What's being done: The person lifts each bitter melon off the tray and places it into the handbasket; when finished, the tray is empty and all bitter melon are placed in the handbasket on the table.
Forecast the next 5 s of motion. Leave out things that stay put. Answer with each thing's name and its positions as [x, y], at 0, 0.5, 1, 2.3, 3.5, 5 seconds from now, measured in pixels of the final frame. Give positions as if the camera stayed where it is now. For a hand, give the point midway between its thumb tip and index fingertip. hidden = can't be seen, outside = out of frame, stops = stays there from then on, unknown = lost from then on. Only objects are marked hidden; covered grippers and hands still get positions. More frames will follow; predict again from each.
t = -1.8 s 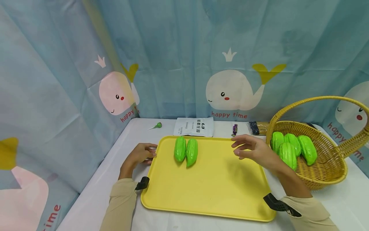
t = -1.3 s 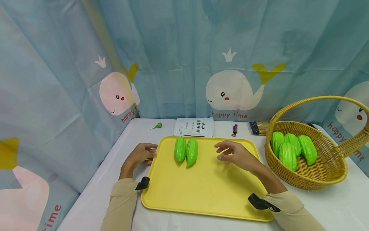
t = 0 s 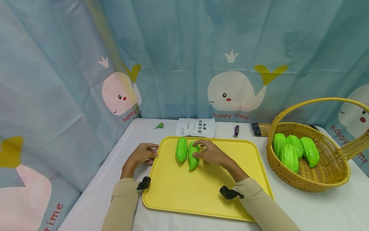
green bitter melon: [194, 156] [196, 160] [205, 163] [273, 156] [309, 156] [308, 167]
right hand: [188, 151] [191, 152] [198, 152] [266, 141] [309, 142] [308, 139]

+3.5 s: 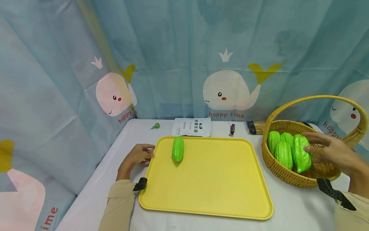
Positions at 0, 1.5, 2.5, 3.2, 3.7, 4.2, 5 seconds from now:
green bitter melon: [302, 153] [301, 164] stops
right hand: [302, 139] [302, 136] [249, 139] [217, 151] [195, 148] [182, 146] [172, 146]

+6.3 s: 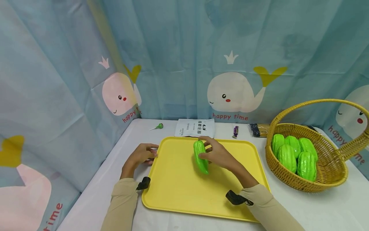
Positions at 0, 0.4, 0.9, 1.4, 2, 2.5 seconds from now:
green bitter melon: [201, 157] [221, 158] [248, 161] [269, 156] [300, 153] [321, 156]
right hand: [194, 147] [215, 147] [240, 148] [264, 143] [294, 138] [324, 142]

